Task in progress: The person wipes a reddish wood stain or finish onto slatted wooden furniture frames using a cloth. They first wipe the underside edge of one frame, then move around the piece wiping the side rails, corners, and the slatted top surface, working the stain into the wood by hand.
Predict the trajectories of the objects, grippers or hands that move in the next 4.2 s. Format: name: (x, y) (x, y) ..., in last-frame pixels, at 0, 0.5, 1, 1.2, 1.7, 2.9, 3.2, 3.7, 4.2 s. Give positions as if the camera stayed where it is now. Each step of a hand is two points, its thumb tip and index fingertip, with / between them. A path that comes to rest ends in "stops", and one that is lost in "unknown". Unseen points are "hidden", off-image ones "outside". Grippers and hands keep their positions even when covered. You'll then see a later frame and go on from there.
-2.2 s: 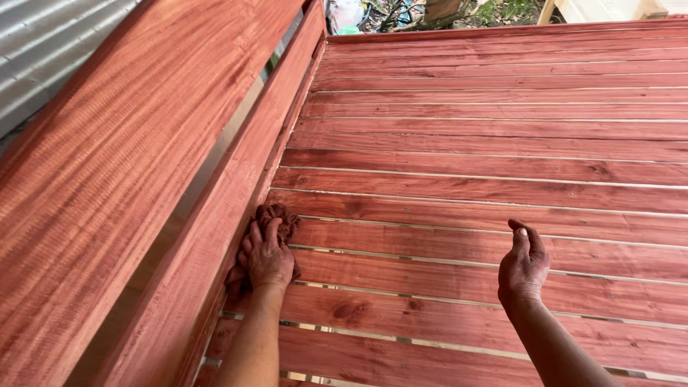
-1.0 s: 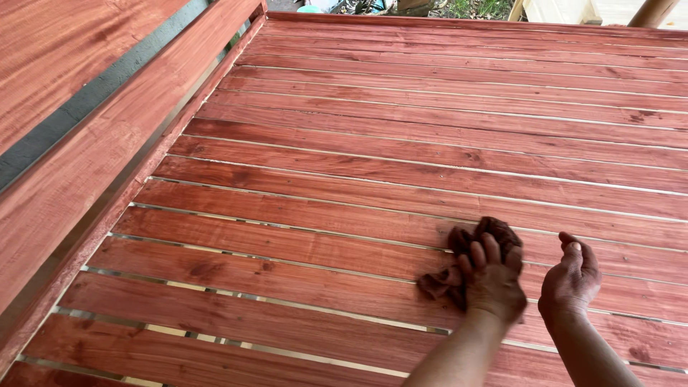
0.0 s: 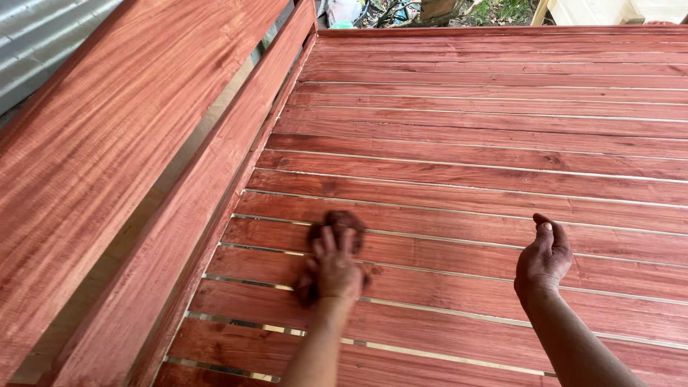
reddish-brown stained cloth: (333, 252) (235, 250) (349, 271) (427, 286) (583, 304) outside outside outside outside
left hand: (354, 264)/(350, 231) (248, 255)/(248, 234) (369, 282)/(365, 241) (449, 307)/(462, 273) (617, 338)/(645, 303) outside outside outside outside
right hand: (548, 223)/(534, 214) (562, 239)/(549, 228) (612, 254)/(600, 243) (671, 260)/(654, 247) outside outside outside outside outside

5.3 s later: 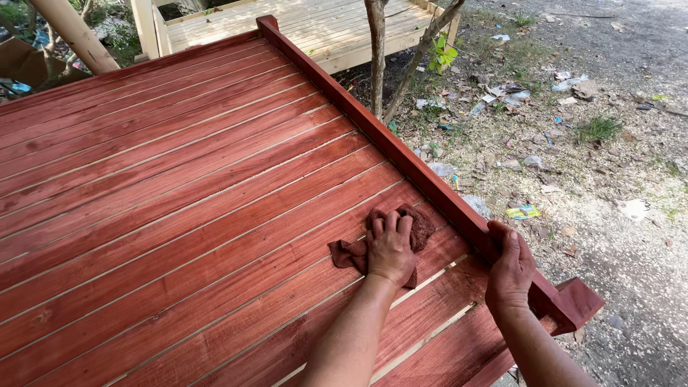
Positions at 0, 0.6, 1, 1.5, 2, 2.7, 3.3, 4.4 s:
reddish-brown stained cloth: (387, 242) (432, 258) (400, 273) (301, 331) outside outside outside outside
left hand: (406, 243)/(409, 221) (475, 266)/(453, 228) (428, 288)/(420, 254) (342, 345)/(323, 300) outside/(197, 372) outside outside outside
right hand: (514, 232)/(493, 224) (513, 226)/(492, 218) (453, 240)/(433, 231) (317, 263)/(306, 252) (161, 308)/(159, 293) (82, 334)/(85, 323) (122, 311)/(121, 304) outside

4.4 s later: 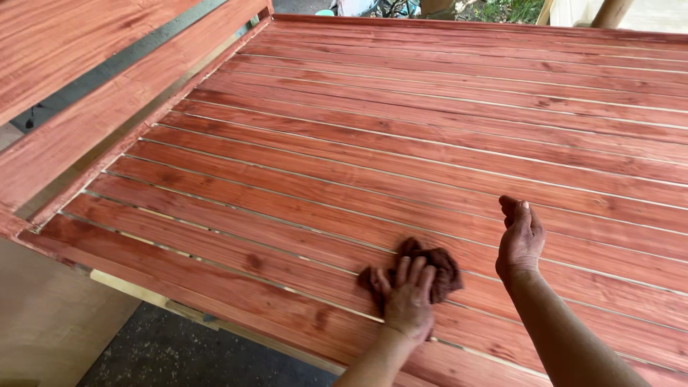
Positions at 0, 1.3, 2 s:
reddish-brown stained cloth: (417, 275) (347, 258) (345, 258)
left hand: (424, 295)/(430, 268) (365, 266)/(364, 243) (350, 279)/(357, 253)
right hand: (527, 203)/(505, 198) (437, 184)/(422, 183) (402, 172)/(390, 172)

